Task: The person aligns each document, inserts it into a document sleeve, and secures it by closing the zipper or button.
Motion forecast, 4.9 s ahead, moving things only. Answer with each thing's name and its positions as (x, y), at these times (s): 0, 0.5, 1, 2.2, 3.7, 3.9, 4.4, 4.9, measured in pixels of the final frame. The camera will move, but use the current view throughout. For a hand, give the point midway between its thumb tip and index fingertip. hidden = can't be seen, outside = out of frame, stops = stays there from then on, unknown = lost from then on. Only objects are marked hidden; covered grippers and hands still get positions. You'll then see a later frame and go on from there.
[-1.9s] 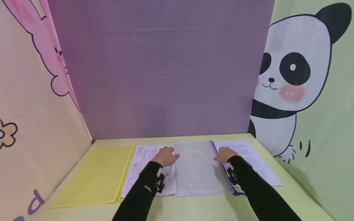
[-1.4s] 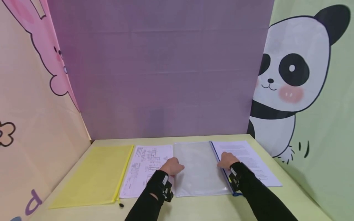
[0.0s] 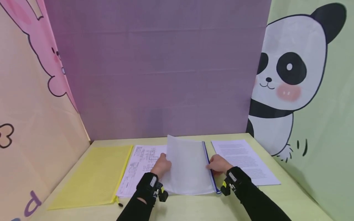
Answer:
clear document sleeve with blue zipper: (189, 166) (175, 167) (170, 167) stops
left hand: (167, 158) (154, 162) (155, 164) (178, 178) (175, 186) stops
right hand: (209, 167) (196, 167) (189, 171) (184, 187) (180, 205) (180, 206) (180, 204) (181, 201)

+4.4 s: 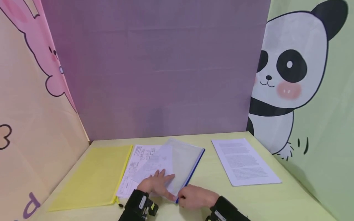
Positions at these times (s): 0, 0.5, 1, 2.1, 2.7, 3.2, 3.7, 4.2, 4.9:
right hand: (181, 204) (182, 201) (185, 195) (186, 192) (186, 190) (183, 193) (181, 194) (184, 192) (189, 188)

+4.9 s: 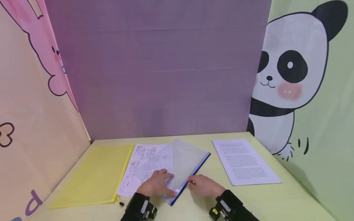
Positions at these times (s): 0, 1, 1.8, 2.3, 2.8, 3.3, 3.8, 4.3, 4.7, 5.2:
right hand: (189, 187) (191, 186) (194, 183) (197, 180) (198, 180) (200, 178) (201, 177) stops

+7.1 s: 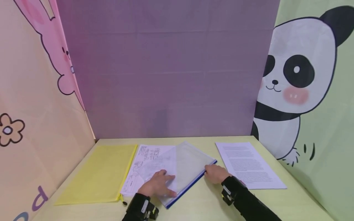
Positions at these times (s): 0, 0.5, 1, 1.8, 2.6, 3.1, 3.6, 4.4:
right hand: (207, 173) (207, 176) (205, 180) (210, 177) (213, 175) (216, 173) (220, 171) (219, 170)

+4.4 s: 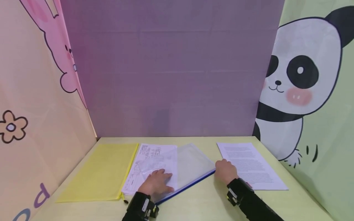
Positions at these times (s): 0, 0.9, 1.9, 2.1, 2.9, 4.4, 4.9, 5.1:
clear document sleeve with blue zipper: (175, 169) (174, 170) (183, 174) (186, 178) stops
white printed text document: (249, 165) (249, 165) (249, 165) (249, 165) (249, 165) hidden (243, 163) (242, 162)
left hand: (174, 182) (173, 181) (174, 178) (176, 180) (181, 186) stops
right hand: (220, 170) (186, 188) (208, 182) unknown

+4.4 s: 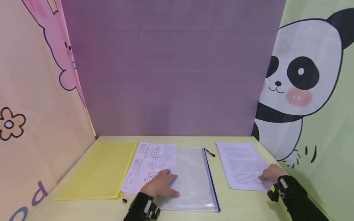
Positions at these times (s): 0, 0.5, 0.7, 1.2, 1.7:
clear document sleeve with blue zipper: (185, 177) (185, 176) (185, 176) (180, 173) (171, 172)
white printed text document: hidden (242, 163) (241, 162) (236, 158) (223, 154)
left hand: (180, 185) (180, 185) (179, 185) (176, 182) (172, 177)

